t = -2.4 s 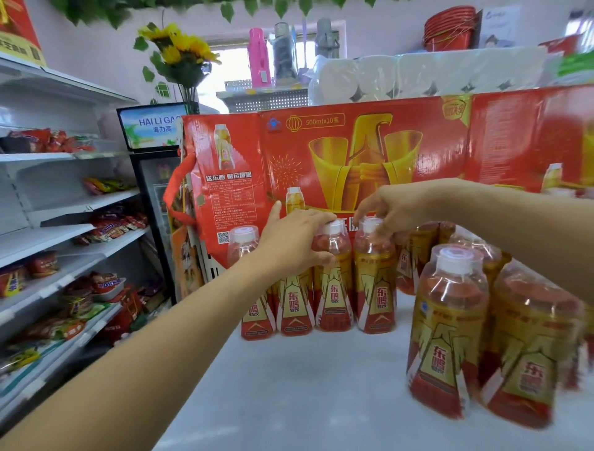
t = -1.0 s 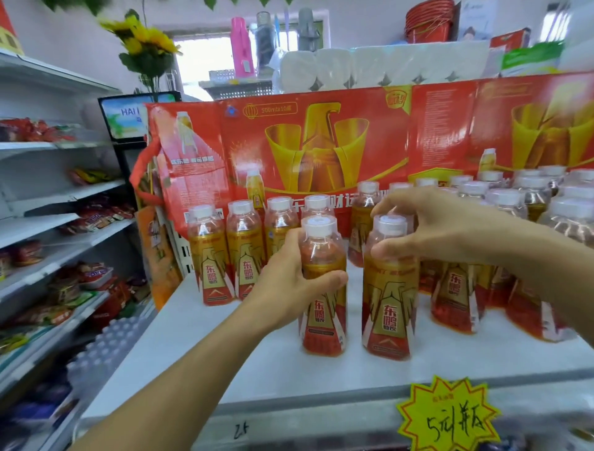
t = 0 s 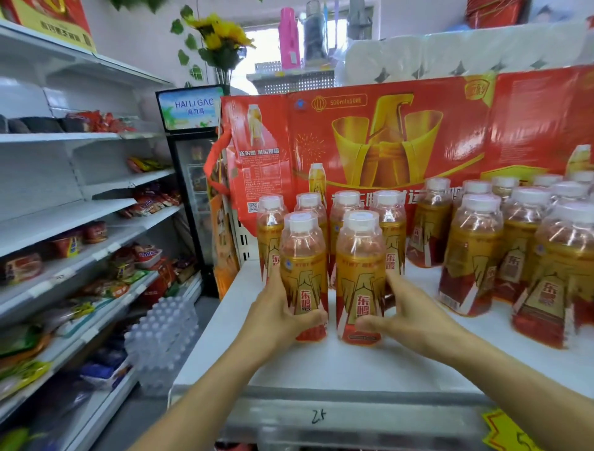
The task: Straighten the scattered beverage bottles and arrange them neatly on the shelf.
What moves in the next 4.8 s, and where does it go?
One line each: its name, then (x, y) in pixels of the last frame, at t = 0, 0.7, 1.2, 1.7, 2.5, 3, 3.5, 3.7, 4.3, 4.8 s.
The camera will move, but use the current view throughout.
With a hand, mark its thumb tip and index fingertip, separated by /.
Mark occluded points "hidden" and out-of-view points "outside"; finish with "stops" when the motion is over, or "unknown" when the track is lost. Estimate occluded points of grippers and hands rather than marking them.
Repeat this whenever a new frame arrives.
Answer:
gold and red drink bottle: (303, 276) (273, 263) (271, 247) stops
gold and red drink bottle: (360, 277) (315, 262) (322, 274) stops
gold and red drink bottle: (471, 256) (471, 256) (471, 256) (471, 256) (473, 259) (390, 269) (369, 266) (362, 263) (362, 268) (362, 268)
gold and red drink bottle: (552, 276) (552, 276) (552, 276) (552, 276) (546, 275) (441, 269) (408, 263) (401, 260) stops
left hand: (329, 313)/(303, 262) (292, 295)/(274, 260) (293, 289)/(258, 246) (418, 302)/(388, 250) (494, 275)/(464, 246) (407, 289)/(380, 246) (370, 274)/(367, 192) (365, 271)/(360, 193) (366, 272)/(355, 197) (440, 208)/(409, 164)
right hand: (353, 319)/(360, 281) (308, 298)/(322, 270) (309, 296)/(327, 253) (451, 279)/(458, 250) (535, 297)/(562, 263) (439, 297)/(444, 264) (405, 285)/(408, 254) (399, 283)/(408, 252) (396, 280)/(403, 251) (460, 193)/(457, 174)

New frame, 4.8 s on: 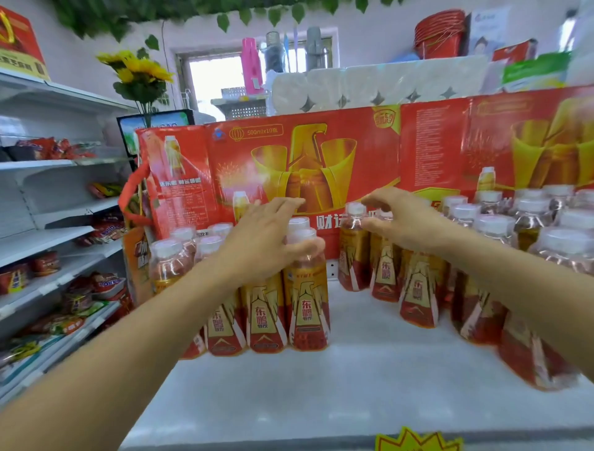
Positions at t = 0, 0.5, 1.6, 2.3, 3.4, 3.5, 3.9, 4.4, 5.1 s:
gold and red drink bottle: (354, 247) (355, 249) (339, 265) (339, 265) (341, 264) (341, 264) (341, 264) hidden hidden
gold and red drink bottle: (423, 279) (423, 279) (423, 279) (423, 279) (414, 281) (400, 288) (352, 288) (351, 286) (353, 283)
left hand: (325, 238)/(306, 194) (327, 230)/(310, 215) (332, 227)/(309, 207) (346, 223)/(344, 207) (324, 283)/(315, 212) (325, 282)/(314, 211) (326, 281)/(312, 213) (335, 273)/(314, 206) (365, 229)/(356, 216)
right hand: (357, 220)/(360, 201) (338, 210)/(356, 208) (326, 228)/(315, 213) (377, 220)/(366, 207) (402, 243)/(394, 222) (388, 247)/(382, 226) (335, 244)/(332, 223) (341, 240)/(326, 213) (461, 230)/(454, 217)

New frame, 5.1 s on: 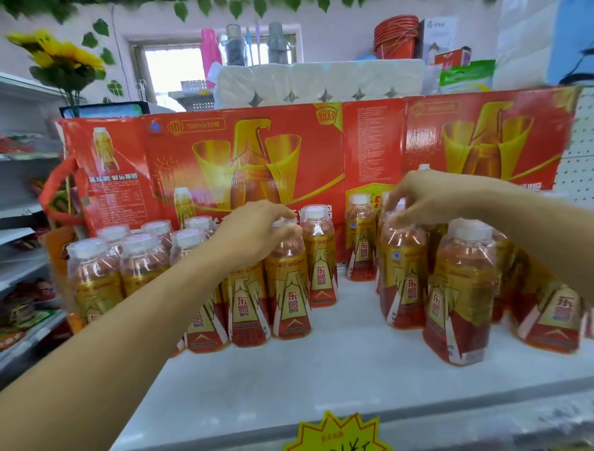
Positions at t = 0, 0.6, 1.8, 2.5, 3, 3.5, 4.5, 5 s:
gold and red drink bottle: (404, 272) (328, 279) (328, 271) stops
gold and red drink bottle: (461, 293) (461, 293) (461, 293) (468, 294) (466, 293) (354, 301) (74, 339) (81, 328)
gold and red drink bottle: (551, 302) (551, 302) (551, 302) (592, 285) (564, 288) (431, 311) (122, 341) (136, 324)
left hand: (298, 225)/(293, 212) (297, 226)/(296, 208) (327, 303)/(309, 224) (497, 340)/(453, 277) (505, 341)/(452, 282) (391, 345)/(345, 293) (105, 411)/(80, 352) (107, 391)/(83, 337)
right hand: (386, 224)/(384, 212) (307, 224)/(309, 211) (346, 284)/(351, 245) (540, 300)/outside (509, 310)/(543, 282) (400, 341)/(422, 298) (118, 404)/(162, 330) (132, 384)/(160, 326)

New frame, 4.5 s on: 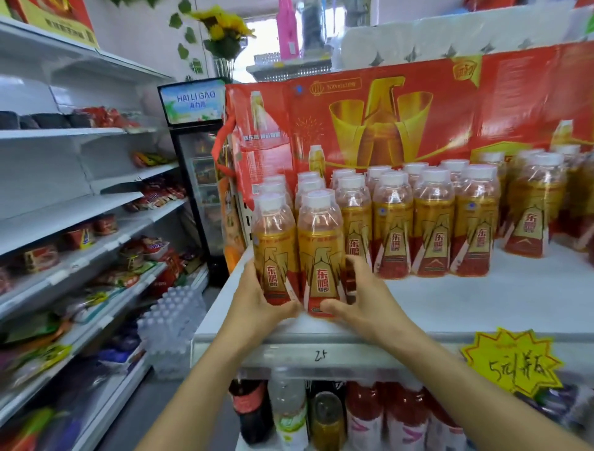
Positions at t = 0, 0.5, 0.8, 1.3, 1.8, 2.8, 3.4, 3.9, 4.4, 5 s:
gold and red drink bottle: (536, 205) (536, 205) (536, 205) (536, 205) (536, 205) (562, 228) (431, 249) (397, 249) (373, 248) (362, 230)
gold and red drink bottle: outside outside outside outside outside outside (532, 246) (446, 245) (422, 241) (446, 251)
left hand: (302, 307)/(279, 264) (298, 295)/(276, 255) (299, 295)/(274, 255) (378, 295)/(366, 257) (593, 239)/(527, 196) outside/(538, 227) (464, 273)/(418, 248) (415, 278)/(365, 208) (376, 269)/(370, 179) (435, 245)/(409, 173)
right hand: (316, 302)/(336, 254) (315, 293)/(328, 253) (314, 292)/(329, 251) (400, 285)/(399, 256) outside outside (516, 277)/(520, 247) (432, 276)/(437, 241) (410, 271)/(414, 234) (432, 262)/(430, 227)

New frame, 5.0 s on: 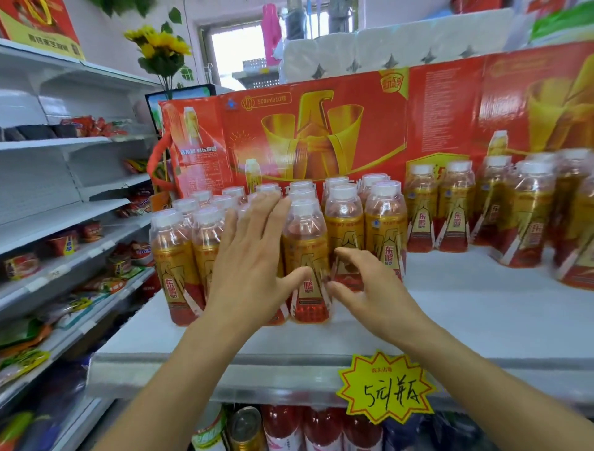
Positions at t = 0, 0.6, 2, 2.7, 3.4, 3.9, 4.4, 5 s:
gold and red drink bottle: (420, 208) (420, 208) (418, 263) (357, 261) (362, 265) stops
gold and red drink bottle: (455, 206) (455, 206) (455, 206) (455, 206) (459, 207) (456, 250) (408, 258) (416, 269)
left hand: (314, 267)/(288, 194) (409, 207)/(403, 170) (334, 240)/(317, 184) (367, 224)/(348, 168) (388, 228)/(369, 192) (384, 225)/(372, 181) (382, 226)/(373, 180) (530, 178)/(510, 141)
right hand: (325, 281)/(332, 245) (447, 189)/(443, 171) (408, 201)/(408, 192) (365, 193)/(362, 180) (443, 176)/(453, 161) (445, 207)/(446, 182) (393, 214)/(403, 190) (555, 158)/(550, 148)

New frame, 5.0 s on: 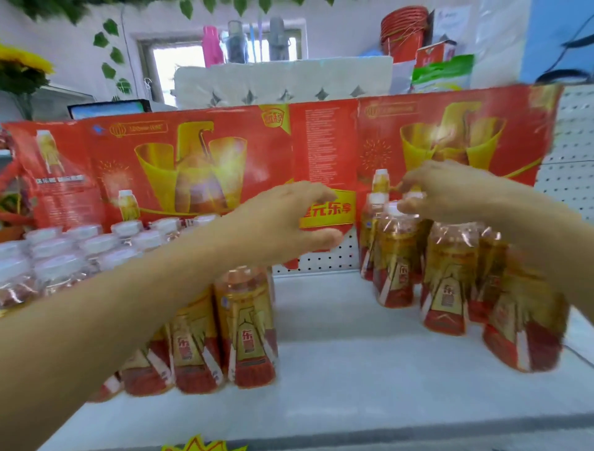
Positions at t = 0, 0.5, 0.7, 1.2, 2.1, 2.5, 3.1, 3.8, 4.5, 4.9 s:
gold and red drink bottle: (396, 258) (396, 259) (397, 257) (311, 265) (288, 220) stops
gold and red drink bottle: (449, 276) (462, 274) (461, 272) (427, 271) (366, 274) (318, 281) (293, 281) stops
gold and red drink bottle: (527, 312) (527, 312) (527, 312) (527, 312) (527, 312) (527, 312) (527, 312) (527, 312) (474, 297) (358, 306)
left hand: (347, 233)/(342, 190) (422, 239)/(404, 198) (414, 239)/(403, 199) (322, 246)/(323, 205) unknown
right hand: (395, 205)/(398, 193) (438, 260)/(430, 214) (439, 260)/(428, 211) (407, 258)/(390, 212) (355, 266)/(355, 201) (307, 286)/(319, 238) (288, 280)/(303, 227) (583, 288)/outside (480, 324)/(491, 280) (362, 334)/(368, 293)

